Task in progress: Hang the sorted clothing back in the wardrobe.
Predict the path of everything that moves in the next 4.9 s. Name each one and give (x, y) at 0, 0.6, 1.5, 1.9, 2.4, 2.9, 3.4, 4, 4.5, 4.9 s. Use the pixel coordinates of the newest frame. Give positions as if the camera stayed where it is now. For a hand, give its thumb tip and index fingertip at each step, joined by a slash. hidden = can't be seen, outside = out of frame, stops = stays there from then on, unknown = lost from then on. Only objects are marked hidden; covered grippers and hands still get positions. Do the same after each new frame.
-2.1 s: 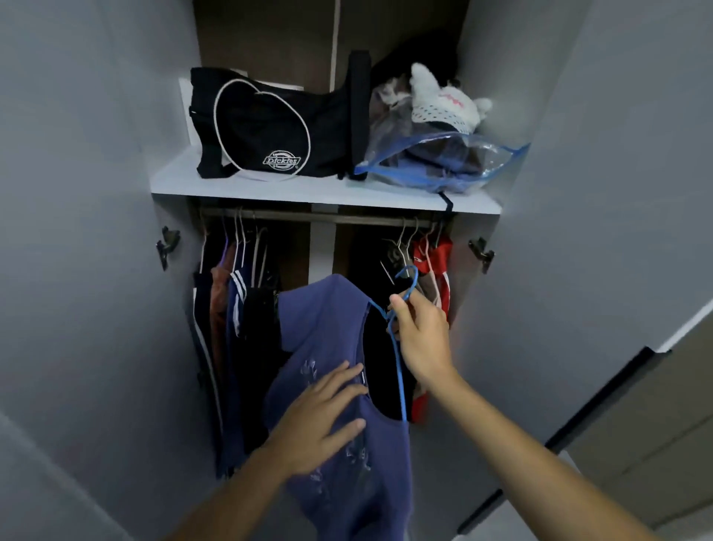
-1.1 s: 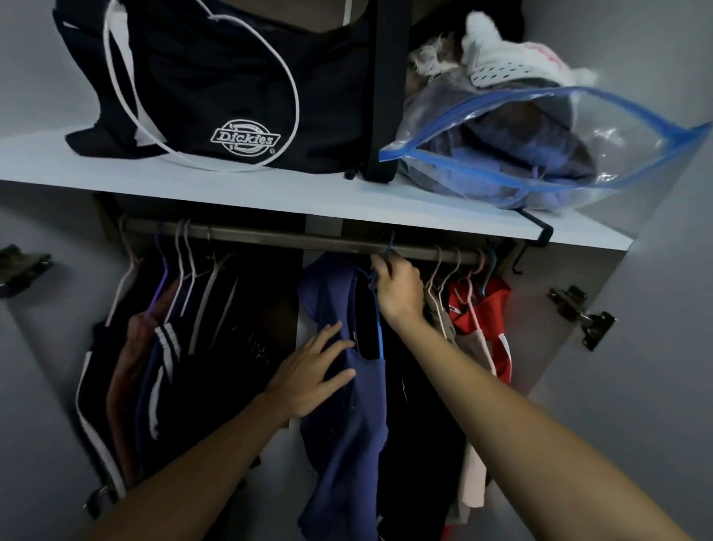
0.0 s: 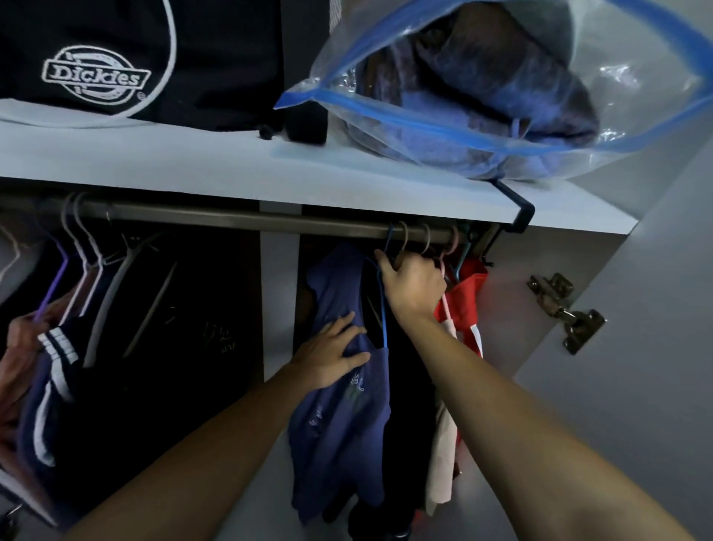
blue-purple T-shirt on a blue hanger: (343, 390) (360, 375) stops
left hand: (367, 356)/(365, 330) (337, 405)/(335, 343) unknown
right hand: (380, 249)/(399, 271) (416, 387)/(446, 360) unknown

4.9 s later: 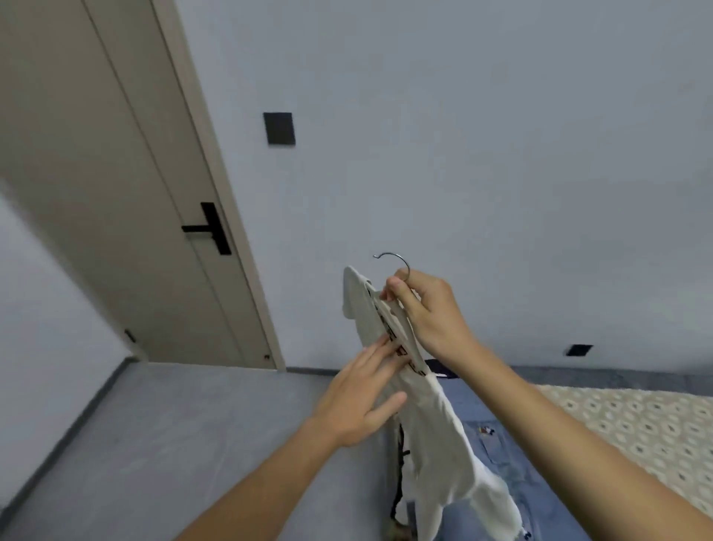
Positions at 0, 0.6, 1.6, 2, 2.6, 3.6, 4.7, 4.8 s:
white printed T-shirt on a white hanger: (429, 424) outside hidden hidden outside outside hidden hidden
left hand: (405, 387)/(406, 351) outside/(175, 511) unknown
right hand: (391, 277)/(387, 300) (68, 438)/(70, 477) unknown

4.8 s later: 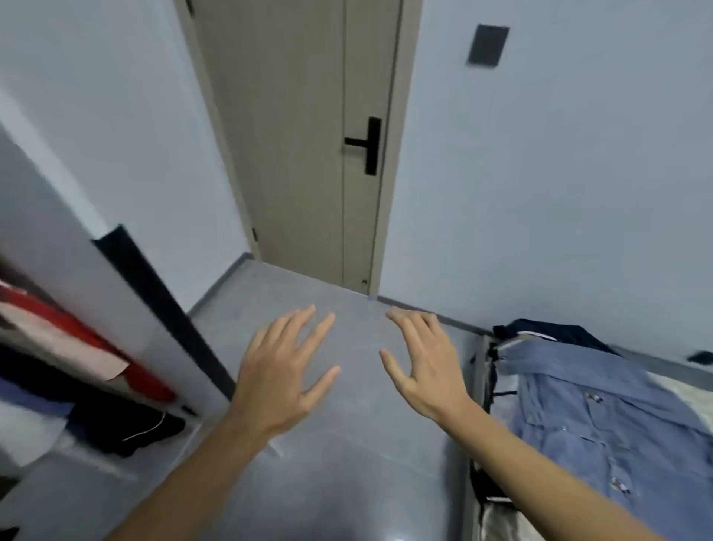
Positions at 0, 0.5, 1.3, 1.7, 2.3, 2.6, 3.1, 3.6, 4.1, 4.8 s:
denim jacket on a pink hanger: (607, 435) (607, 435) (607, 435) (607, 435) (652, 457) (689, 443) (708, 369) outside (660, 374) outside
left hand: (334, 365)/(326, 316) (552, 324)/(551, 296) outside outside outside outside outside (692, 290)/(705, 251) (628, 311)/(609, 269) outside/(380, 505)
right hand: (384, 346)/(391, 318) (621, 362)/(637, 350) outside outside outside outside outside outside (691, 256)/(656, 276) (456, 523)/(459, 512)

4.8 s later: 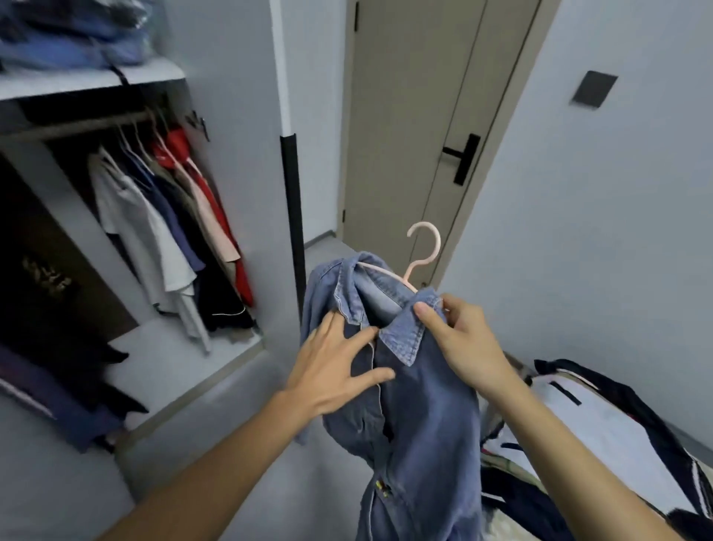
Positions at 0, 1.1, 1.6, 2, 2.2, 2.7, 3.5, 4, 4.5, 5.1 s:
denim jacket on a pink hanger: (407, 413) (150, 321) (130, 270) (138, 244) (139, 243) (152, 247) (135, 238) stops
left hand: (392, 368)/(379, 328) (88, 260)/(71, 245) (64, 212)/(51, 197) (87, 193)/(64, 175) (91, 192)/(70, 172) (108, 194)/(92, 178) (200, 219)/(200, 203) (460, 301)/(473, 275) (643, 369)/(659, 358) (682, 473)/(692, 477)
right hand: (419, 299)/(425, 324) (65, 207)/(94, 220) (40, 168)/(65, 177) (62, 150)/(84, 158) (66, 152)/(89, 156) (93, 163)/(109, 160) (232, 222)/(251, 213) (498, 324)/(522, 319) (683, 438)/(711, 453) outside

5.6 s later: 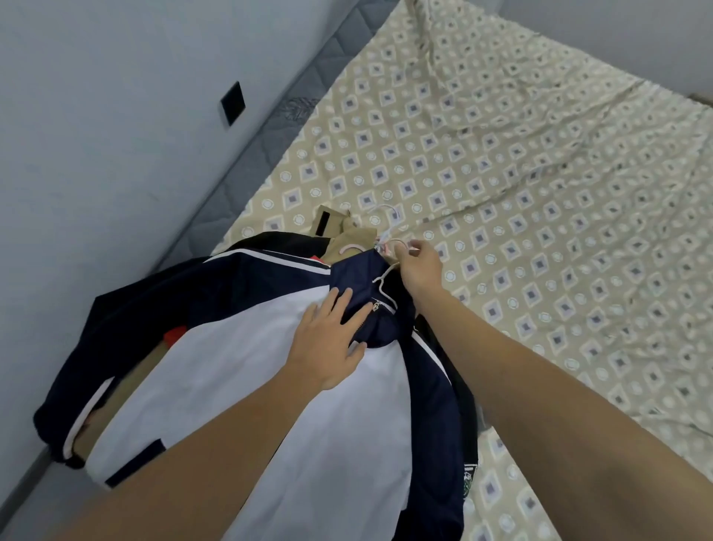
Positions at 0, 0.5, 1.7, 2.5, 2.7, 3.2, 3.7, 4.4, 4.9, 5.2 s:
navy and white track jacket on a hanger: (295, 413) (310, 419) hidden hidden hidden hidden hidden hidden hidden hidden
left hand: (362, 338)/(368, 301) (373, 352)/(383, 299) unknown
right hand: (397, 245)/(404, 250) (416, 206)/(420, 241) unknown

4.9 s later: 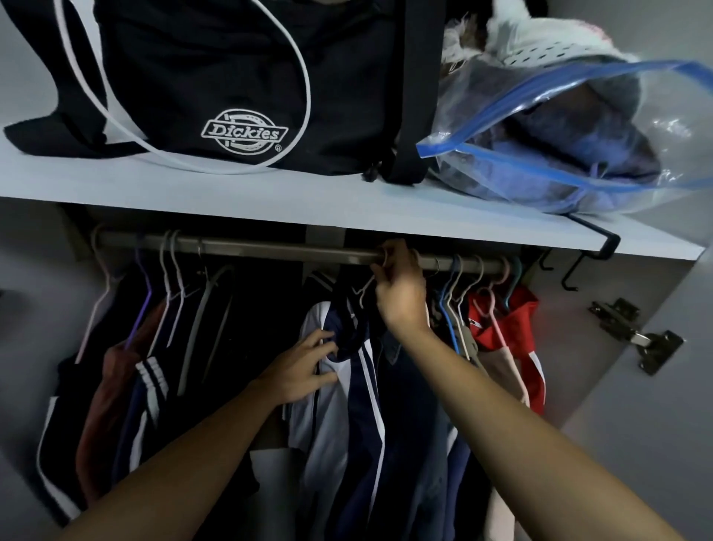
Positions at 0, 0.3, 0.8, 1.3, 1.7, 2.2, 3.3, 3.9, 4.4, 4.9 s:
navy and white track jacket on a hanger: (343, 418) (358, 417) (376, 428) (376, 428) (376, 428) hidden hidden hidden hidden hidden
left hand: (336, 374)/(335, 351) (362, 375)/(361, 349) (381, 362)/(362, 325) (500, 495)/(439, 390) unknown
right hand: (376, 267)/(382, 252) (389, 269)/(390, 248) (418, 316)/(439, 286) (615, 489)/(618, 411) unknown

